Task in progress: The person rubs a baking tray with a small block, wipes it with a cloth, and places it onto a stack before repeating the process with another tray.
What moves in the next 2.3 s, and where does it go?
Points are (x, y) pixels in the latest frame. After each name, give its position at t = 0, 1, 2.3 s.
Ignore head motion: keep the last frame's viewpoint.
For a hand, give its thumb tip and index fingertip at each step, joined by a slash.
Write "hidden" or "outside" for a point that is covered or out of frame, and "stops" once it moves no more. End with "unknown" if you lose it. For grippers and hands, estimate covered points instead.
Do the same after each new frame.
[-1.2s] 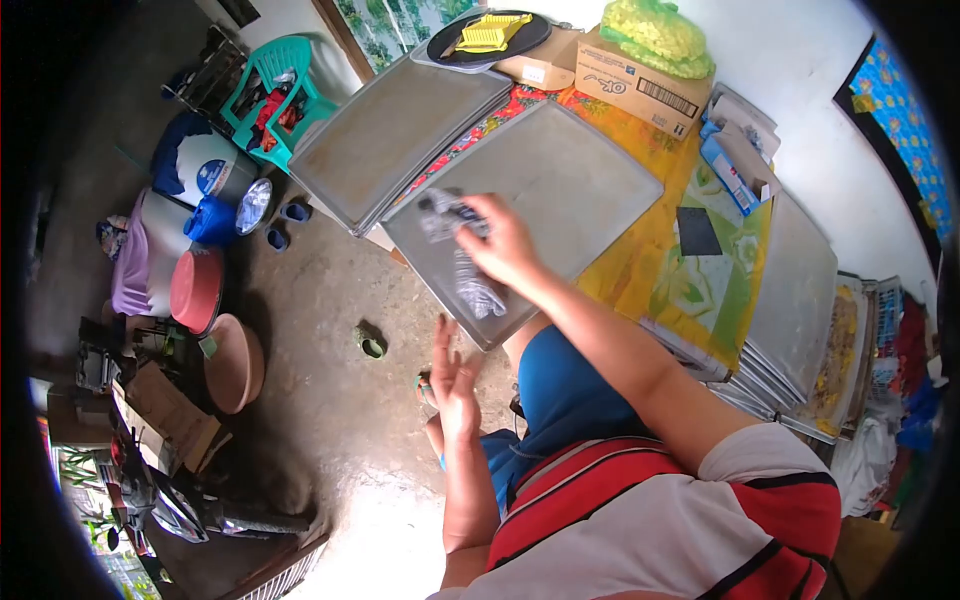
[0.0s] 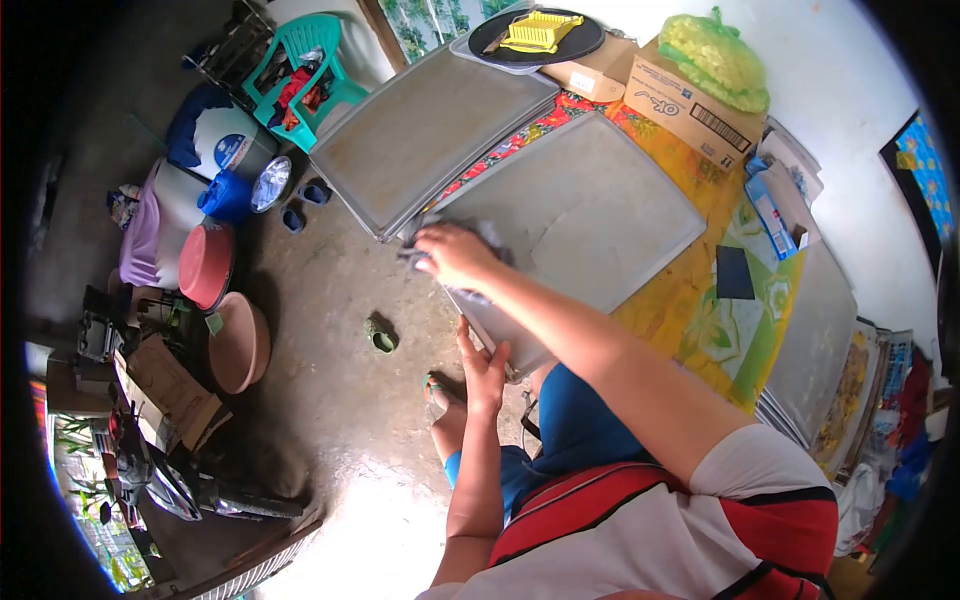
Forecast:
gray metal baking tray: (567, 234) (569, 267) (586, 269)
gray patterned cloth: (459, 244) (574, 147) (471, 327)
left hand: (505, 347)/(463, 322) (561, 408)/(529, 374) (546, 401)/(510, 365)
right hand: (419, 264)/(419, 246) (543, 144)/(562, 129) (462, 342)/(444, 340)

